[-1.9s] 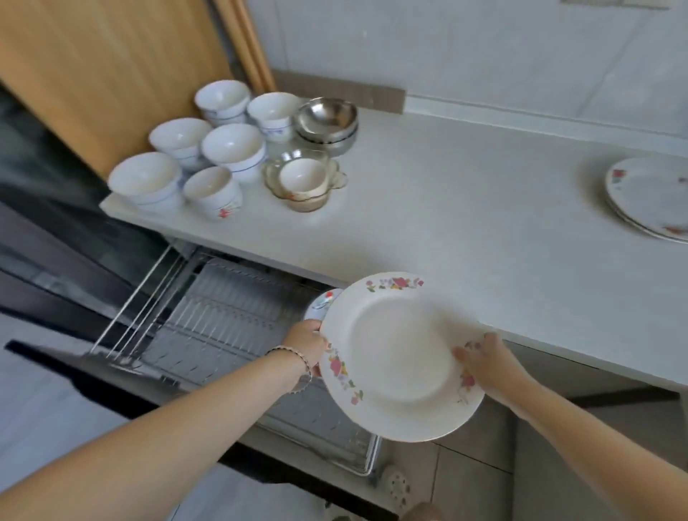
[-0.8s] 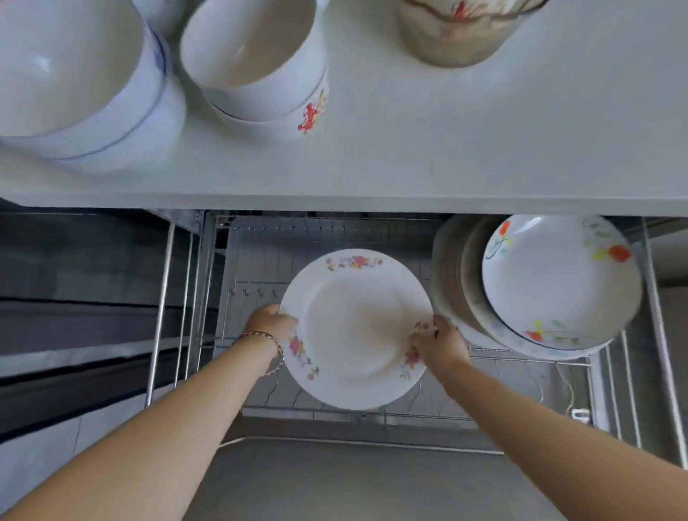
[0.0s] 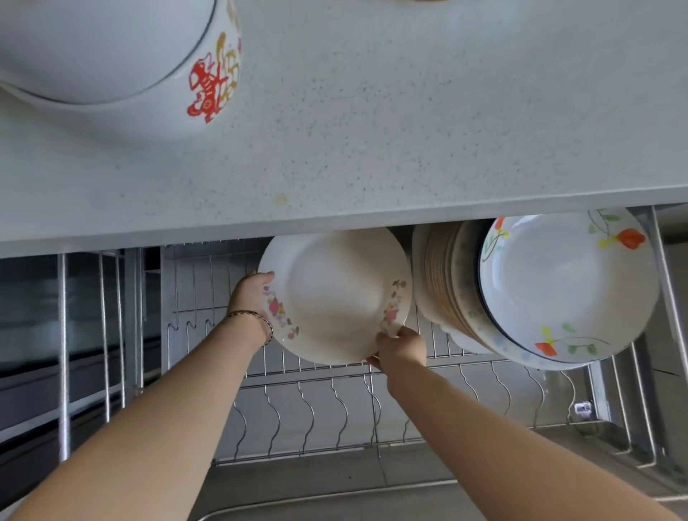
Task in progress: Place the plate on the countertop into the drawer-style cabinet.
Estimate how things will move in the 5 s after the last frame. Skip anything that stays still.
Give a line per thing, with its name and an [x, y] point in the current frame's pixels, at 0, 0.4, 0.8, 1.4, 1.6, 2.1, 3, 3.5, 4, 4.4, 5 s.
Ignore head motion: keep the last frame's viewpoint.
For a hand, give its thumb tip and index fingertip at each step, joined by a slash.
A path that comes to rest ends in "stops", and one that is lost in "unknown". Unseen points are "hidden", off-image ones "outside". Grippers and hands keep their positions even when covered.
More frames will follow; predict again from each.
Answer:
left hand: [276, 277]/[281, 279] [274, 272]/[280, 263] [293, 319]/[271, 316] outside outside unknown
right hand: [377, 339]/[373, 332] [379, 337]/[380, 328] [384, 367]/[379, 366] outside outside unknown

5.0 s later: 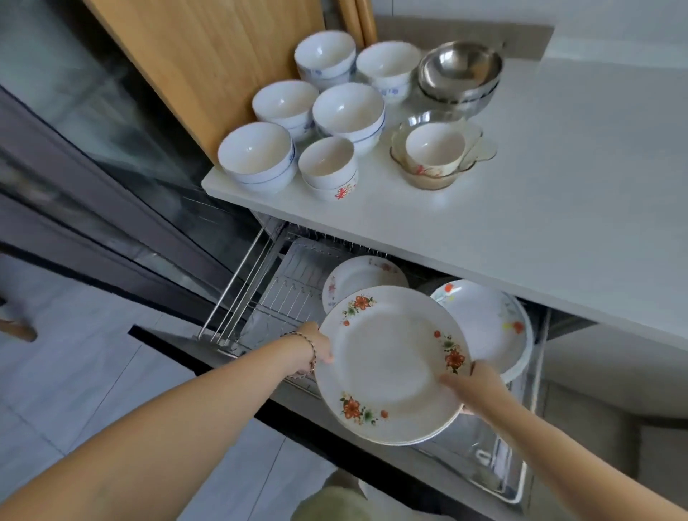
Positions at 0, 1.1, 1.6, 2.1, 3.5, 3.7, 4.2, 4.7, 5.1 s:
white plates with orange-red flowers: [392, 364] [363, 291] [357, 305] [356, 302] [360, 308] stops
left hand: [327, 355]/[322, 337] [335, 276]/[338, 260] [326, 298]/[325, 290] [335, 274]/[335, 282] [483, 360]/[487, 370] [641, 396]/[673, 411] outside outside outside
right hand: [435, 377]/[450, 375] [387, 319]/[402, 326] [383, 332]/[394, 335] [378, 330]/[392, 331] [550, 428]/[555, 435] outside outside outside outside

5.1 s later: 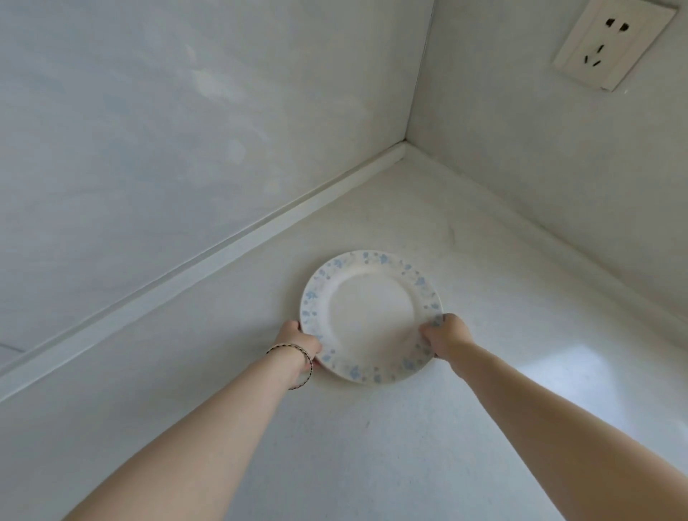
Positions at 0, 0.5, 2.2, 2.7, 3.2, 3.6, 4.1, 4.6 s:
white plates with blue patterned rim: [371, 316] [378, 392] hidden hidden outside outside outside outside
left hand: [318, 351]/[316, 333] [315, 448]/[306, 416] unknown
right hand: [424, 329]/[429, 331] [449, 403]/[448, 388] unknown

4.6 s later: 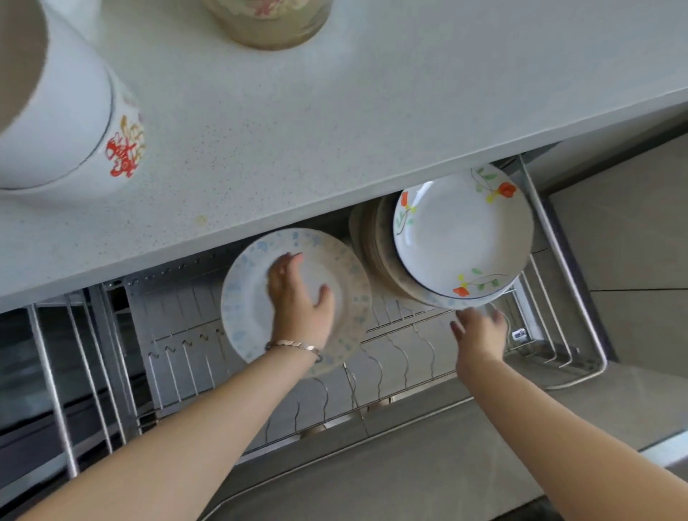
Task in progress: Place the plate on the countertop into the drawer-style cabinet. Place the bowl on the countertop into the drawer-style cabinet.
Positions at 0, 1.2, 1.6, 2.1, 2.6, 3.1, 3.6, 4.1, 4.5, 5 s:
stack of small white bowls with red motif: [62, 113] [62, 113] [62, 113] [160, 201] [349, 421] [360, 402] [329, 418] [318, 418] stops
left hand: [322, 282]/[297, 252] [372, 283]/[386, 293] outside/[14, 226] [11, 215]/[38, 202] [303, 436]/[303, 393] [266, 433]/[278, 432] [253, 426]/[264, 416] [234, 438]/[248, 422] outside outside
right hand: [462, 314]/[483, 311] [464, 282]/[485, 277] [104, 76]/[182, 137] [184, 221]/[172, 184] [393, 404]/[359, 361] [386, 386]/[368, 357] [355, 398]/[341, 375] [342, 407]/[356, 383] outside/[55, 244] outside

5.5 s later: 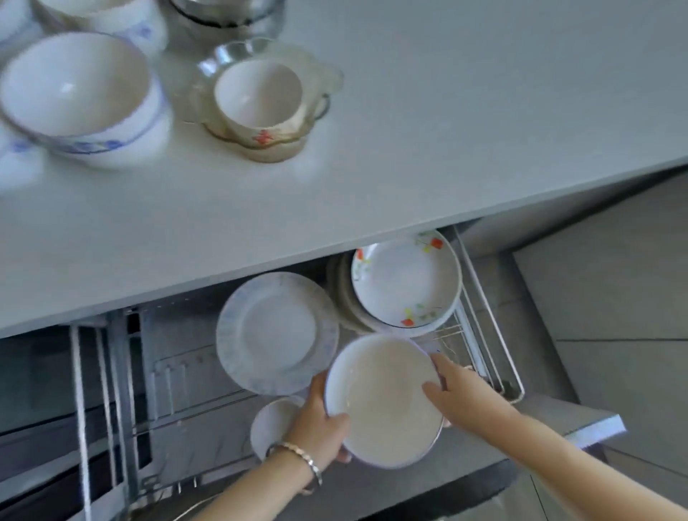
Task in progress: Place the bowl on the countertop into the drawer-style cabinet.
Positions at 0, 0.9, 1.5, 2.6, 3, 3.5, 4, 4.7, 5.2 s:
stack of blue-rimmed white bowls: [384, 400] [444, 370] [430, 357] stops
stack of blue-rimmed white bowls: [86, 99] [86, 99] [86, 99] [153, 230] [388, 351] [466, 378] [459, 375] [468, 375] [467, 360]
left hand: [340, 415]/[339, 367] [427, 383]/[411, 360] [320, 328]/[336, 326] [105, 237]/[102, 236] [336, 361]/[339, 329] [429, 393]/[421, 374] [426, 389]/[413, 347] [437, 375]/[412, 349] [337, 271]/[353, 253]
right hand: [426, 383]/[414, 367] [485, 373]/[487, 360] [386, 332]/[384, 327] [216, 250]/[209, 239] [431, 346]/[416, 312] [512, 362]/[483, 333] [485, 342]/[461, 328] [486, 338]/[469, 330] [429, 262]/[414, 254]

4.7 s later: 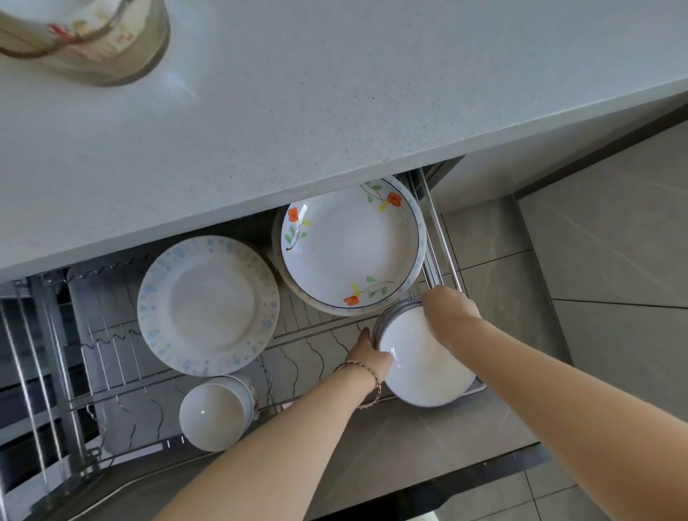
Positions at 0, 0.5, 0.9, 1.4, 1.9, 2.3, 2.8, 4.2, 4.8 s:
stack of blue-rimmed white bowls: [427, 356] [429, 342] stops
amber glass dishes holding a small white bowl: [86, 38] [86, 38] outside [27, 161] outside [44, 329] [79, 304] [69, 326] [69, 326]
left hand: [386, 358]/[366, 324] [192, 254]/[196, 231] [10, 40]/[37, 42] outside outside outside/[5, 373] outside/[5, 387] outside outside
right hand: [448, 316]/[432, 304] [338, 235]/[330, 221] outside/[167, 37] [56, 234]/[62, 143] outside/[25, 405] [59, 380]/[94, 333] [91, 336]/[109, 314] outside outside

